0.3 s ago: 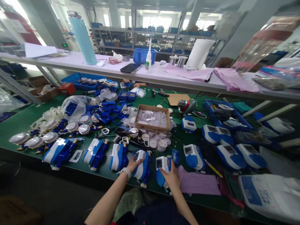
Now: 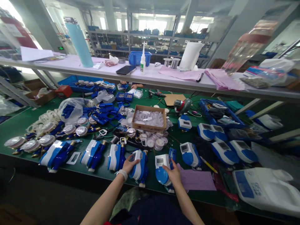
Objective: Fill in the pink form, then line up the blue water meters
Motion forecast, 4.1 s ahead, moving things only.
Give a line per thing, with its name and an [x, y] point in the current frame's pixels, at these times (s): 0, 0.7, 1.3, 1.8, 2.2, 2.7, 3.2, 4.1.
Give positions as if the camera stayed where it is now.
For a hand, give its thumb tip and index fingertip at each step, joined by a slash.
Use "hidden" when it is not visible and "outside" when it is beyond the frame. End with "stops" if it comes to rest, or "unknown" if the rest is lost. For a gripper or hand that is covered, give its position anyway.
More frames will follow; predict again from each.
blue and white water meter: [163, 169] [169, 172] [160, 172] [159, 172] [159, 171] [158, 171] [157, 171] [163, 173]
blue and white water meter: [139, 166] [138, 170] [146, 168] stops
blue and white water meter: [116, 157] [116, 157] [116, 157] [117, 158] [116, 158] [121, 164] [127, 163] [131, 166]
left hand: [139, 159]/[133, 155] [130, 160]/[133, 157] [146, 166]/[137, 157] [114, 154]/[103, 152] [112, 153]/[111, 153] [124, 162]/[116, 153] [129, 164]/[123, 155] [93, 147]/[93, 151]
right hand: [163, 164]/[169, 158] [178, 166]/[169, 166] [164, 169]/[163, 162] unknown

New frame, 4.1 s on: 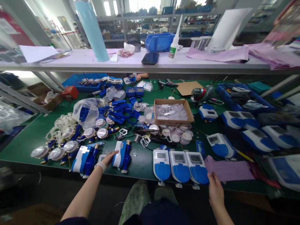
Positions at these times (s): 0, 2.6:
blue and white water meter: [122, 155] [146, 166]
left hand: [120, 149]/[119, 153] [78, 162]/[88, 159]
right hand: [208, 173]/[211, 172] [206, 183]/[213, 182]

